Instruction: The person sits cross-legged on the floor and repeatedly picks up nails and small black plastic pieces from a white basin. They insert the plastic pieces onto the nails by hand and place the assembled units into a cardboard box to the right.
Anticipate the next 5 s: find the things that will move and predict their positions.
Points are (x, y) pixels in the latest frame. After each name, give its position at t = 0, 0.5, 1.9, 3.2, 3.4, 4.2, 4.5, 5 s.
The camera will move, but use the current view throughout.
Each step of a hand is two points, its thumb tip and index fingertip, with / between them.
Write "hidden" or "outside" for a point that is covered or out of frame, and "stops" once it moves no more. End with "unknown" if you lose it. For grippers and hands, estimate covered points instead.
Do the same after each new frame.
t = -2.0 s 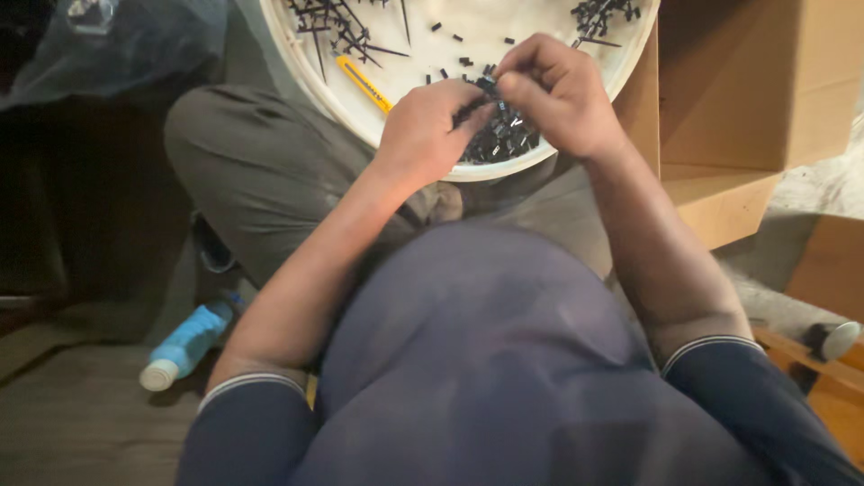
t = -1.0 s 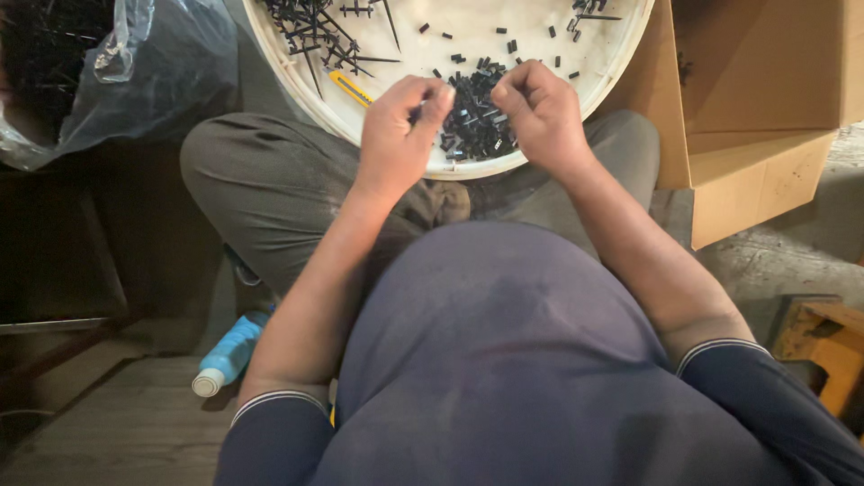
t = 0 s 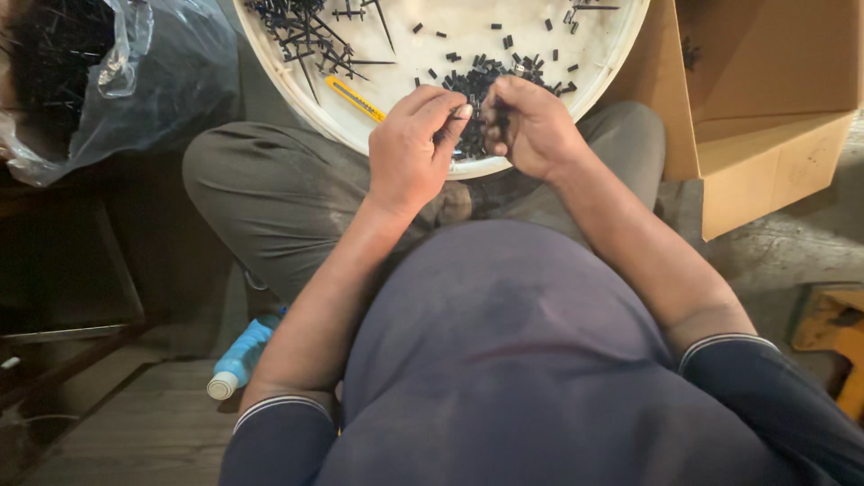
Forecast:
bunch of black plastic sprues: (456, 121) (454, 122) (441, 118) (281, 25) hidden hidden hidden hidden
black nail-shaped plastic sprue: (581, 9) (581, 9) (581, 9) (581, 9) (581, 9) (581, 9) outside (492, 84)
left hand: (465, 110)/(461, 101) (457, 109)/(449, 107) (461, 111)/(452, 114) (302, 23)/(299, 37) outside (316, 32)/outside (330, 66)/(268, 20) (482, 103)/(489, 77)
right hand: (506, 80)/(496, 99) (465, 127)/(479, 124) (482, 112)/(481, 114) (509, 87)/(514, 98) (519, 87)/(523, 97) outside/(633, 2) outside (495, 94)/(512, 97)

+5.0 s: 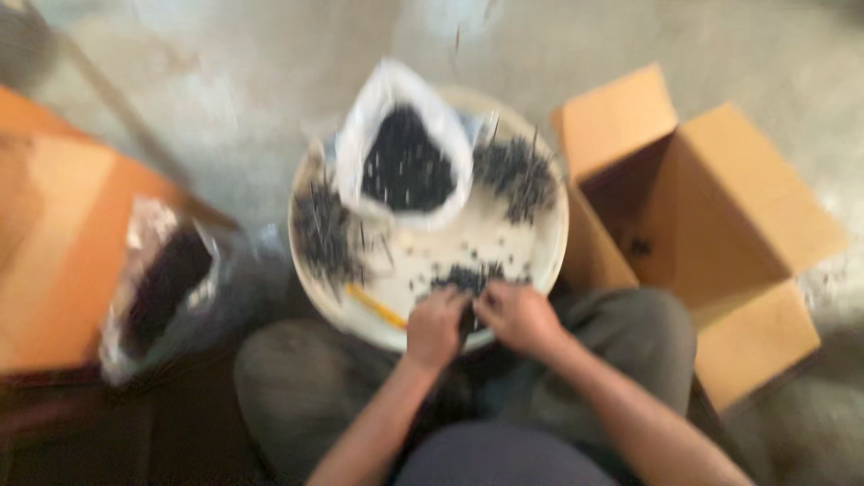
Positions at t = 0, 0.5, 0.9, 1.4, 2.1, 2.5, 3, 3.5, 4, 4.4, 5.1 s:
black nail-shaped plastic sprue: (473, 300) hidden hidden hidden (448, 307) (467, 315) (474, 315) (466, 314) (445, 326) (443, 328) (455, 317)
left hand: (468, 312)/(470, 296) (462, 296)/(459, 295) (478, 302)/(479, 300) (504, 303)/(505, 292) (448, 296)/(444, 313) (462, 306)/(456, 312) (470, 314)/(459, 321) (465, 311)/(460, 322) (441, 296)/(437, 309) (434, 301)/(434, 305) (470, 311)/(472, 305)
right hand: (477, 305)/(490, 306) (491, 286)/(489, 298) (508, 302)/(515, 301) (541, 310)/(530, 300) (493, 301)/(497, 304) (479, 318)/(482, 314) (493, 301)/(496, 309) (476, 328)/(483, 326) (492, 305)/(497, 302) (534, 266)/(536, 272) (543, 251)/(558, 247)

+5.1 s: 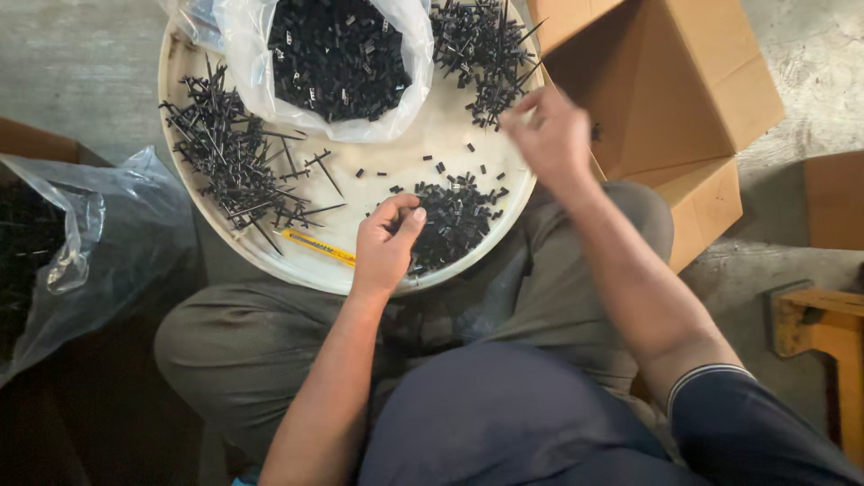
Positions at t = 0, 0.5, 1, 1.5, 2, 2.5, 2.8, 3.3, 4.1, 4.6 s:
black nail-shaped plastic sprue: (505, 97) (497, 114) (429, 201) (425, 209) (391, 203) (425, 204) (444, 215) (425, 203) (368, 221) (388, 225)
black nail-shaped plastic sprue: hidden (483, 148) (487, 145) (487, 145) (487, 145) (487, 145) (487, 145) (487, 145) (487, 145) (491, 166)
left hand: (419, 213)/(420, 204) (429, 219)/(417, 201) (428, 207)/(427, 204) (425, 209)/(422, 205) (401, 197)/(413, 213) (425, 205)/(424, 212) (444, 219)/(436, 219) (420, 210)/(413, 209) (369, 185)/(361, 207) (418, 211)/(420, 198)
right hand: (503, 124)/(520, 116) (502, 131)/(509, 125) (449, 201)/(450, 194) (470, 182)/(463, 189) (447, 191)/(459, 192) (446, 202)/(446, 199) (446, 187)/(455, 203) (434, 214)/(440, 213) (477, 185)/(465, 176) (486, 151)/(489, 148)

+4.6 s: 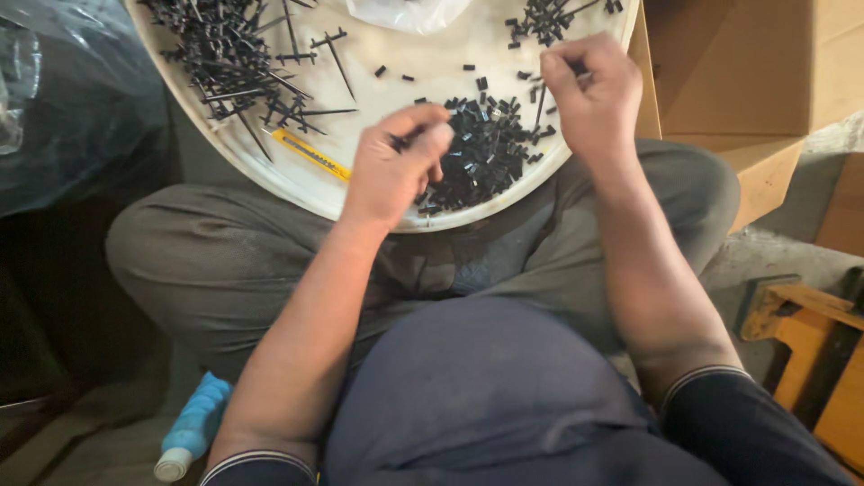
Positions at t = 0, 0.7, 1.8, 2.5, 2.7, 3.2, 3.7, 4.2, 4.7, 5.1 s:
black nail-shaped plastic sprue: (543, 86) (474, 123) (422, 118) (430, 111) (435, 114) (473, 139) (462, 131) (404, 138) (402, 180) (367, 118)
left hand: (448, 128)/(452, 112) (471, 134)/(462, 128) (441, 112)/(444, 138) (431, 105)/(429, 129) (443, 110)/(434, 123) (487, 149)/(463, 158) (462, 128)/(443, 135) (420, 122)/(411, 150) (400, 146)/(378, 145) (365, 72)/(375, 75)
right hand: (542, 65)/(546, 60) (481, 117)/(498, 127) (460, 149)/(482, 143) (508, 97)/(508, 102) (491, 120)/(479, 113) (476, 121)/(480, 145) (471, 132)/(471, 144) (456, 175)/(471, 170) (523, 72)/(527, 33) (527, 8)/(525, 8)

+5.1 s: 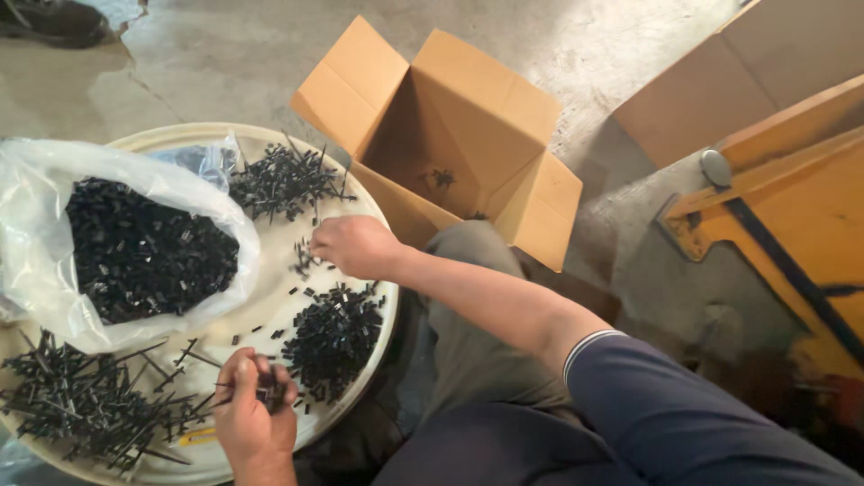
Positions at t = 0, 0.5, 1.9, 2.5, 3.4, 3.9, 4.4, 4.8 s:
black nail-shaped plastic sprue: (265, 387) (295, 360) hidden hidden hidden hidden hidden hidden
black nail-shaped plastic sprue: (308, 251) (354, 215) (298, 347) (311, 349) (290, 349) (313, 344) (296, 362) (283, 375)
left hand: (244, 362)/(253, 357) (283, 331)/(288, 321) (304, 348)/(307, 349) (317, 351)/(305, 349) (293, 347)/(307, 357) (301, 351)/(300, 357) (298, 365)/(294, 367) (296, 353)/(293, 363)
right hand: (326, 252)/(326, 251) (341, 229)/(350, 223) (332, 325)/(325, 315) (342, 303)/(340, 303) (337, 319)/(336, 312) (331, 342)/(327, 332) (316, 354)/(308, 344) (314, 356)/(323, 344)

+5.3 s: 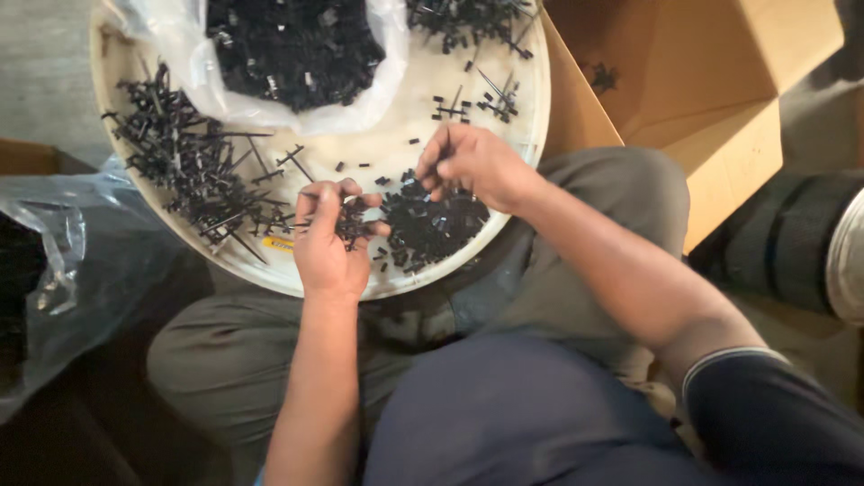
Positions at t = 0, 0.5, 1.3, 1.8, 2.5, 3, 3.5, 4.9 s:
black nail-shaped plastic sprue: (346, 219) (375, 211) hidden hidden hidden hidden hidden hidden
black nail-shaped plastic sprue: (452, 108) (441, 97) (400, 192) (394, 198) (401, 188) (412, 188) (401, 203) (361, 197)
left hand: (327, 197)/(332, 204) (352, 187)/(371, 179) (396, 201)/(398, 195) (377, 193)/(392, 205) (375, 193)/(408, 186) (382, 218)/(401, 186) (396, 205)/(391, 199) (372, 187)/(383, 201)
right hand: (436, 174)/(427, 166) (461, 100)/(457, 89) (417, 200)/(407, 181) (420, 199)/(409, 184) (430, 185)/(415, 179) (433, 191)/(420, 173) (425, 213)/(408, 190) (439, 164)/(436, 159)

